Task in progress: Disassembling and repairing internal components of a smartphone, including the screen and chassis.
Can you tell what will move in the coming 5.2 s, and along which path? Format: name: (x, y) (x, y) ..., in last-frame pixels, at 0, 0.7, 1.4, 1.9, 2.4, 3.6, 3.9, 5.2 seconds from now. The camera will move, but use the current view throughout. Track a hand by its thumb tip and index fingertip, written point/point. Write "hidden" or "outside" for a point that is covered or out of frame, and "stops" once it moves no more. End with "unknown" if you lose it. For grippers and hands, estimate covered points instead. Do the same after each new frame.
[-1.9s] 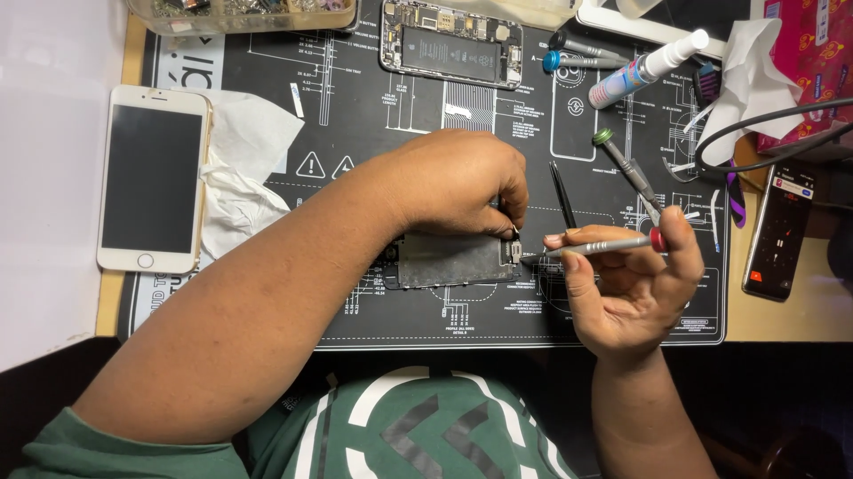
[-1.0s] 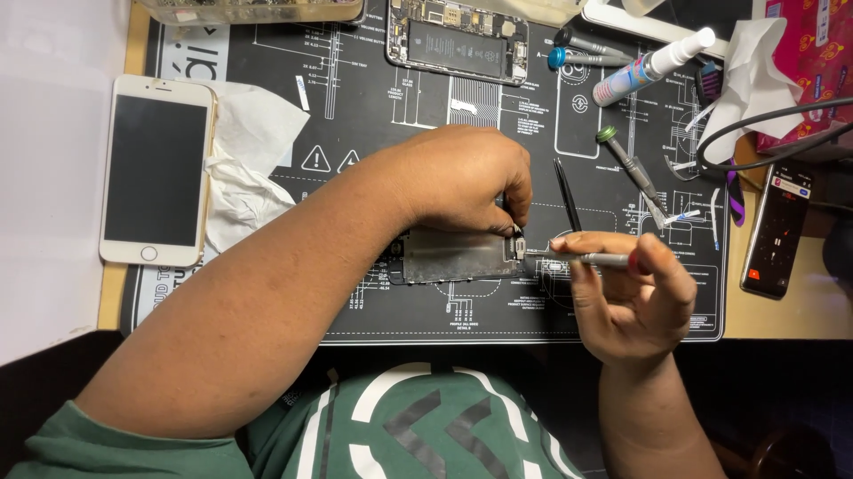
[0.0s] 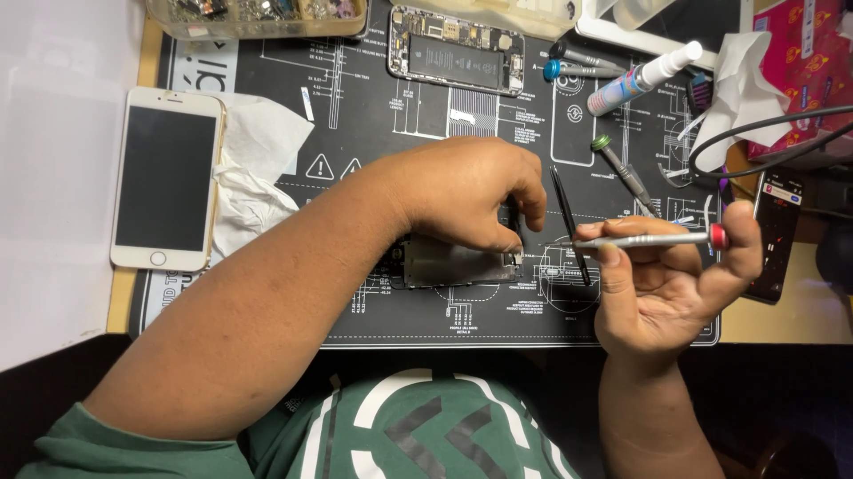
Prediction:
red-capped precision screwdriver: (646, 239) (625, 225) (596, 232) (582, 239) (578, 246) (633, 225) (674, 163) (623, 134)
left hand: (512, 244)/(535, 235) (451, 122)/(455, 126) (380, 86)/(406, 85) (405, 98)/(418, 96) (409, 75)/(416, 91) (499, 170)/(504, 165) (515, 203)/(523, 188) (407, 102)/(423, 110)
right hand: (611, 246)/(735, 214) (598, 233)/(699, 192) (569, 245)/(649, 200) (563, 252)/(615, 216) (567, 257)/(622, 230) (593, 236)/(713, 189) (620, 177)/(794, 104) (583, 148)/(699, 74)

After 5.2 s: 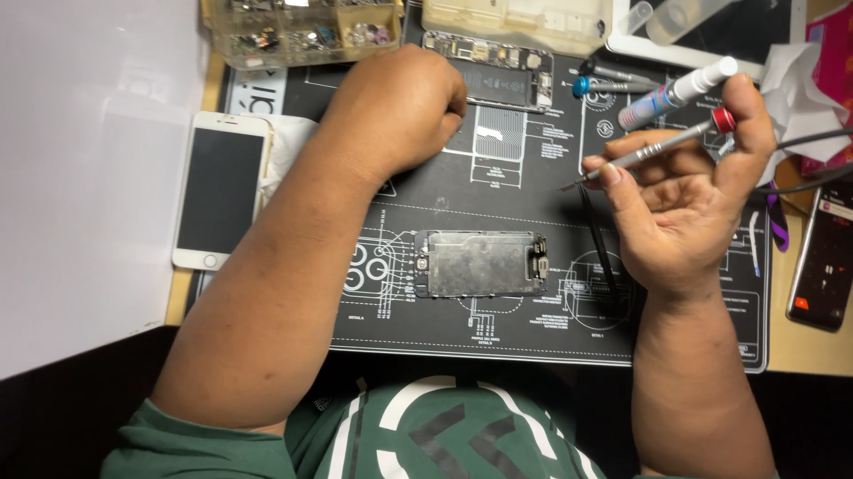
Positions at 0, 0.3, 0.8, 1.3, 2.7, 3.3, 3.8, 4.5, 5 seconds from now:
red-capped precision screwdriver: (653, 149) (652, 148) (657, 150) (692, 148) (575, 297) (569, 295) (579, 276) (615, 223) (591, 172)
small black earpiece speaker: hidden hidden hidden hidden (539, 262) (539, 262) (545, 253) (585, 181) (582, 135)
left hand: (440, 118)/(455, 126) (435, 115)/(452, 123) (445, 104)/(448, 118) (459, 100)/(450, 114) (523, 248)/(549, 238) (542, 236)/(550, 232) (544, 227)/(549, 228) (520, 109)/(534, 110) (509, 104)/(514, 109)
right hand: (613, 162)/(733, 89) (613, 161)/(730, 84) (611, 163)/(736, 82) (658, 173)/(708, 116) (569, 271)/(569, 278) (556, 288)/(565, 273) (570, 262)/(565, 260) (606, 208)/(606, 204) (602, 158)/(603, 130)

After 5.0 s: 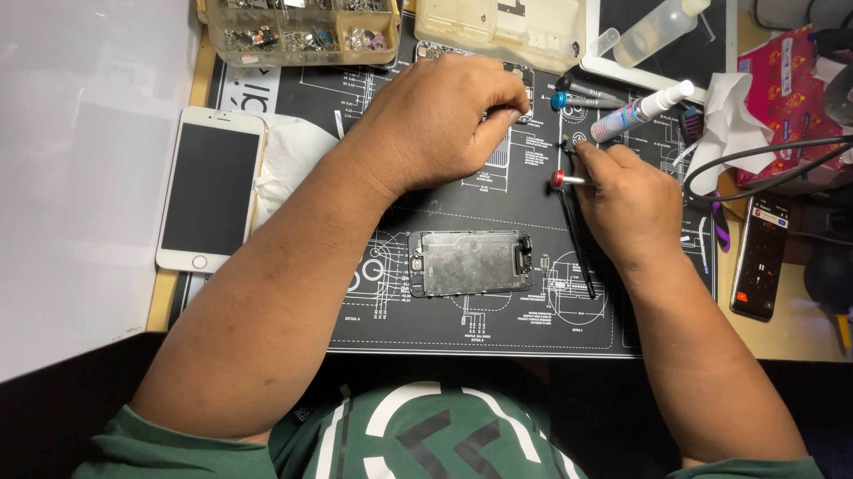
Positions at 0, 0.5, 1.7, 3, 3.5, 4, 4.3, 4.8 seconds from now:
red-capped precision screwdriver: (570, 180) (578, 270) (608, 228) (554, 275) stops
left hand: (509, 114)/(512, 118) (510, 126)/(512, 130) (527, 236)/(535, 230) (508, 224)/(524, 215) (510, 228)/(515, 226) (505, 225)/(517, 217) (510, 225)/(520, 221) (486, 226)/(495, 228)
right hand: (580, 167)/(581, 142) (563, 260)/(558, 232) (593, 224)/(587, 211) (545, 267)/(533, 248) (543, 266)/(529, 237) (546, 263)/(539, 235) stops

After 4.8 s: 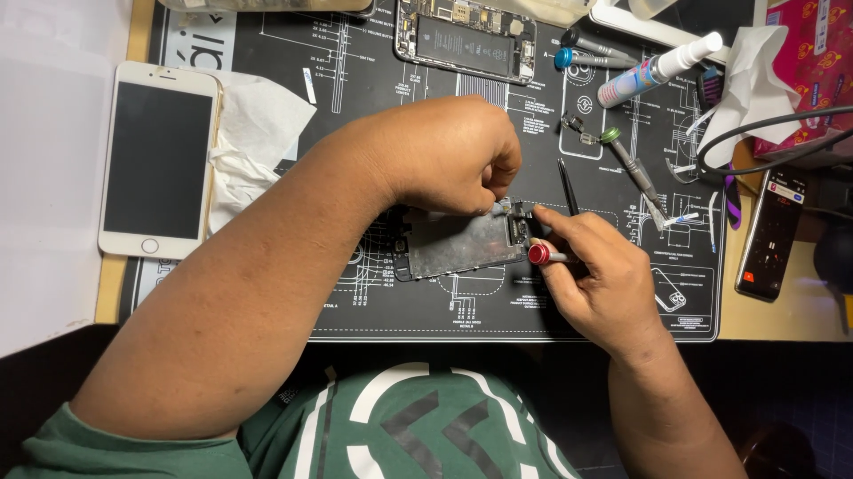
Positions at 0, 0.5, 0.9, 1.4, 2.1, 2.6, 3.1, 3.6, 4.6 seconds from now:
red-capped precision screwdriver: (553, 255) (553, 256) (553, 255) (554, 256) (552, 256) (551, 278) (531, 256) (542, 253) (544, 254)
left hand: (478, 204)/(488, 207) (482, 196)/(492, 199) (489, 196)/(505, 186) (504, 213)/(519, 196) (523, 200)/(523, 195) (504, 198)/(514, 192) (513, 208)/(520, 198) (504, 202)/(509, 194) (510, 185)/(504, 192)
right hand: (542, 244)/(535, 213) (541, 245)/(535, 212) (541, 244)/(540, 205) (541, 247)/(544, 227) (542, 246)/(536, 219) (542, 263)/(533, 244) (520, 250)/(529, 232) (529, 241)/(532, 238) (533, 242)/(533, 235)

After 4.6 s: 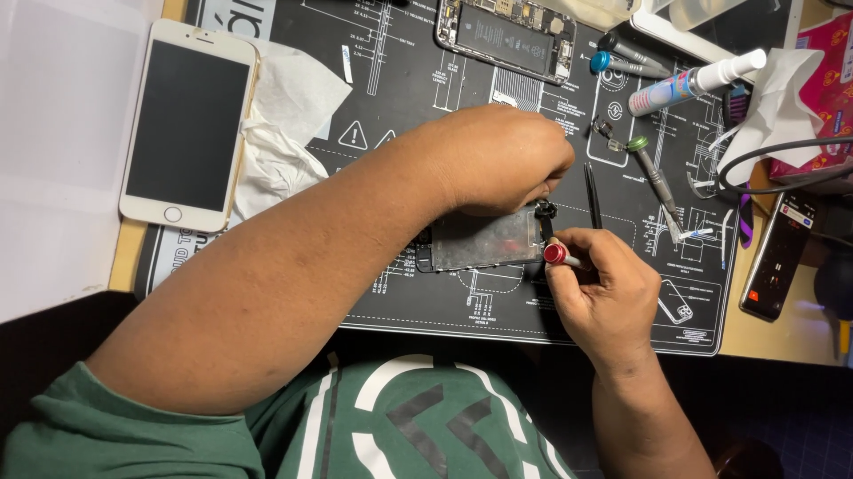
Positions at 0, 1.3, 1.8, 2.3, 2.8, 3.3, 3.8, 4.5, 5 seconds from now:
red-capped precision screwdriver: (566, 258) (611, 284) (611, 313) (610, 311) (636, 311) (618, 313) (593, 329) (541, 383) (548, 394)
black phone screen assembly: (482, 239) (517, 248) (515, 281) (516, 279) (529, 239) (530, 265) (487, 261) (493, 264) (494, 265)
metal screen shield plate: (482, 239) (514, 246) (518, 243) (522, 240) (528, 237) (527, 261) (484, 259) (492, 266) (499, 270)
left hand: (540, 186)/(533, 193) (474, 272)/(494, 224) (477, 289)/(483, 277) (478, 289)/(484, 277) (513, 283)/(497, 242) (532, 299)/(524, 238) (506, 272)/(544, 266) (464, 206)/(526, 206) (465, 211)/(531, 202)
right hand: (556, 245)/(556, 238) (595, 260)/(596, 256) (595, 278)/(597, 269) (593, 276)/(595, 269) (616, 275)/(635, 259) (596, 276)/(604, 268) (568, 294)/(580, 284) (533, 342)/(529, 323) (545, 335)/(537, 328)

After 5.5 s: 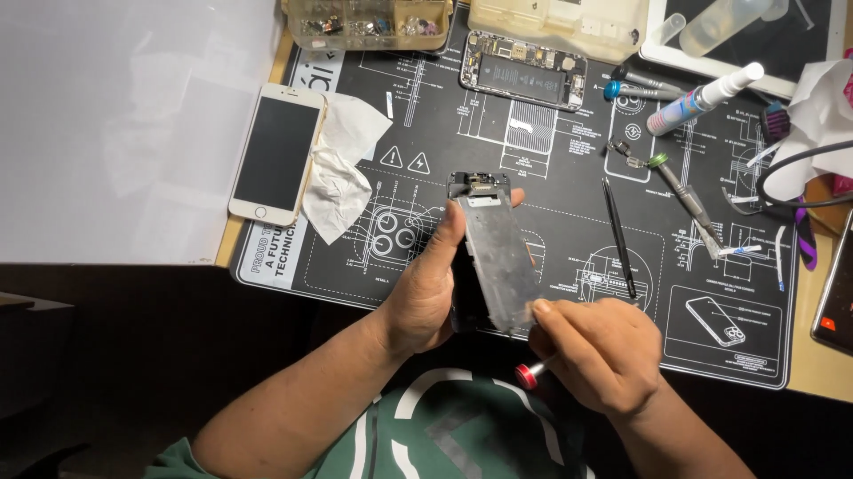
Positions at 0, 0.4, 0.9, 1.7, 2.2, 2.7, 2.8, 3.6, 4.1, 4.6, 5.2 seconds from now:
red-capped precision screwdriver: (538, 369) (667, 378) (740, 357) (714, 341) (723, 351) (669, 371) (644, 378) (537, 387) (530, 388) (527, 391) (524, 396)
black phone screen assembly: (482, 253) (465, 243) (474, 243) (494, 268) (500, 276) (506, 276) (502, 281) (410, 266) stops
metal screen shield plate: (500, 261) (612, 250) (688, 258) (633, 273) stops
left hand: (453, 203)/(526, 197) (417, 190)/(509, 185) (443, 196)/(517, 204) (491, 227)/(515, 215) (504, 235)/(521, 240) (490, 227)/(529, 223) (484, 224)/(510, 218) (405, 214)/(456, 211) (402, 216)/(460, 216) (397, 220)/(442, 217) (428, 205)/(468, 198)
right hand: (534, 325)/(543, 306) (672, 317)/(701, 318) (744, 312)/(758, 304) (719, 313)/(712, 296) (728, 309)/(720, 304) (650, 321)/(653, 310) (611, 327)/(613, 315) (499, 352)/(497, 334) (491, 352)/(489, 336) (488, 358)/(485, 341) (485, 361)/(482, 348)

